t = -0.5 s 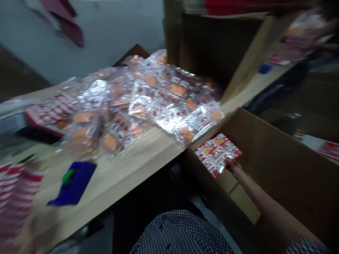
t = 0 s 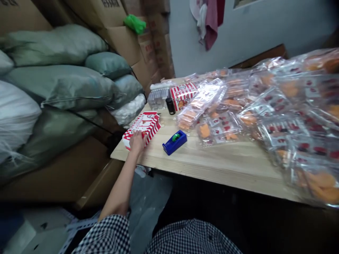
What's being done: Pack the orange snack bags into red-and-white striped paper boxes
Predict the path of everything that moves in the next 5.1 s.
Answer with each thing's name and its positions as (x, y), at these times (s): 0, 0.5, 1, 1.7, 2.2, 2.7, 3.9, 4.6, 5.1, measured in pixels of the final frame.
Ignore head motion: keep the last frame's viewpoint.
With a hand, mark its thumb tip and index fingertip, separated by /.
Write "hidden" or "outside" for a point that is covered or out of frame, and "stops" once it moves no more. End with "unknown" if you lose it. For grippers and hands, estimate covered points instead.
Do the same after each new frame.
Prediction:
red-and-white striped paper box: (140, 128) (189, 137) (207, 201) (203, 201) (219, 194) (208, 197) (224, 216) (217, 219) (211, 216)
left hand: (147, 135)/(142, 132) (161, 161)/(166, 158) (196, 187)/(199, 175) (204, 220)/(208, 212) (188, 181)/(192, 172) (222, 218)/(205, 183) (220, 215)/(221, 213) (200, 193)/(199, 177) (200, 186)/(201, 188)

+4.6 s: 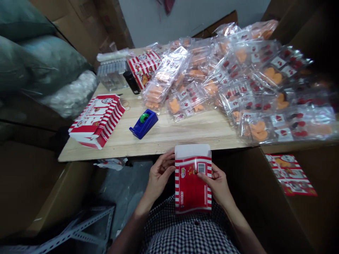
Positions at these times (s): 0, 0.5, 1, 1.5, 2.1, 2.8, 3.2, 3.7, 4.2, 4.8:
red-and-white striped paper box: (193, 181) (188, 181) (186, 182) (183, 186) (184, 185) (186, 187) (186, 185) (187, 187) (187, 192) (191, 184)
left hand: (175, 166)/(172, 152) (174, 160)/(176, 161) (170, 157)/(173, 161) (170, 162)/(169, 167) (175, 157)/(175, 152) (179, 165)/(184, 159) (180, 159)/(185, 156) (180, 165)/(187, 159) (177, 179)/(185, 168) (133, 125)/(132, 124)
right hand: (199, 173)/(199, 163) (207, 174)/(208, 155) (205, 166)/(202, 155) (199, 162)/(197, 163) (196, 158)/(191, 147) (195, 165)/(190, 157) (193, 159)/(187, 157) (195, 161)/(188, 158) (199, 175)/(191, 168) (201, 166)/(197, 161)

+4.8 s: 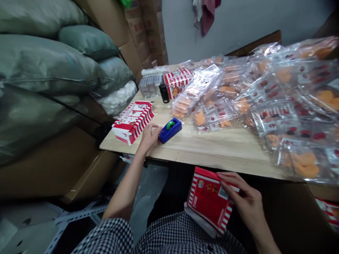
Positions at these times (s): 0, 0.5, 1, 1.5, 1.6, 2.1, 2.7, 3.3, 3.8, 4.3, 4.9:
red-and-white striped paper box: (211, 201) (210, 201) (208, 203) (210, 186) (209, 183) (205, 182) (208, 207) (209, 179) (220, 167) (225, 152) (225, 152)
clear bag of orange snacks: (215, 114) (215, 114) (215, 114) (215, 114) (215, 114) (215, 114) (215, 114) (215, 114) (215, 114) (203, 100) (196, 190)
left hand: (162, 130)/(160, 128) (166, 133)/(163, 136) (159, 138)/(158, 139) (172, 157)/(175, 154) (191, 174)/(191, 161) (203, 178)/(190, 161) (202, 182)/(208, 179) (199, 165)/(205, 159) (214, 137)/(207, 115) (196, 97)/(199, 95) (162, 174)/(177, 163)
right hand: (224, 184)/(220, 178) (223, 188)/(219, 182) (224, 188)/(221, 181) (224, 186)/(222, 179) (220, 190)/(217, 183) (213, 198)/(208, 188) (216, 185)/(215, 183) (227, 175)/(232, 159) (231, 166)/(236, 161) (242, 158)/(267, 154) (214, 188)/(211, 168)

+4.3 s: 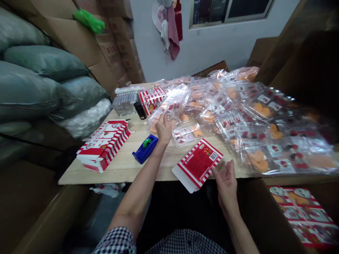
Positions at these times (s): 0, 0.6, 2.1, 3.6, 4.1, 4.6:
red-and-white striped paper box: (199, 164) (199, 164) (192, 165) (173, 176) (178, 226) (174, 225)
clear bag of orange snacks: (174, 116) (174, 213) (150, 193) (165, 159) (180, 203) (176, 204)
left hand: (168, 114)/(170, 112) (135, 204)/(154, 185) (142, 190)/(146, 178) (167, 182)/(164, 165) (169, 196)/(175, 190) (169, 203)/(172, 194)
right hand: (213, 166)/(232, 158) (191, 206)/(188, 183) (189, 185)/(179, 156) (172, 187)/(195, 153) (195, 200)/(189, 191) (188, 202)/(189, 204)

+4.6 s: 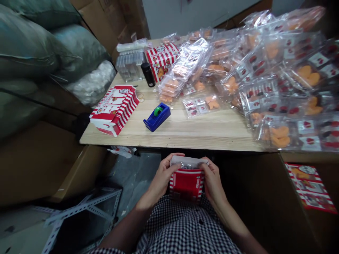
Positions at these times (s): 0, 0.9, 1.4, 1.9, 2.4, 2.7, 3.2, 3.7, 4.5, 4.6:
left hand: (181, 165)/(184, 158) (177, 161)/(183, 158) (179, 164)/(184, 156) (176, 163)/(176, 160) (176, 163)/(181, 157) (177, 162)/(174, 159) (180, 163)/(179, 161) (179, 166)/(187, 160) (175, 168)/(182, 165) (177, 171)/(184, 163)
right hand: (198, 166)/(199, 167) (201, 166)/(201, 165) (202, 167)/(203, 167) (209, 165)/(199, 156) (208, 165)/(200, 154) (207, 164)/(196, 160) (205, 167)/(200, 161) (203, 164)/(199, 160) (203, 179)/(195, 171) (202, 176)/(196, 169)

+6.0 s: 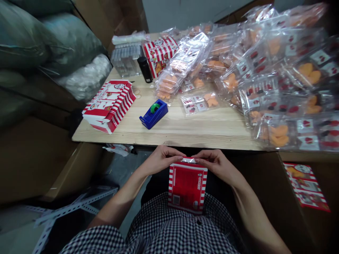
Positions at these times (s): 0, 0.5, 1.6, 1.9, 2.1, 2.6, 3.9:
red-and-white striped paper box: (188, 186) (185, 187) (185, 188) (187, 189) (189, 187) (185, 186) (195, 175)
left hand: (183, 159)/(187, 158) (177, 162)/(184, 159) (189, 166)/(199, 164) (190, 169)/(201, 165) (182, 169)/(190, 159) (173, 159)/(179, 156) (142, 127)/(144, 128)
right hand: (195, 161)/(191, 159) (197, 171)/(190, 159) (197, 170)/(193, 155) (201, 170)/(195, 158) (205, 170)/(197, 161) (195, 167)/(188, 162) (211, 165)/(205, 158)

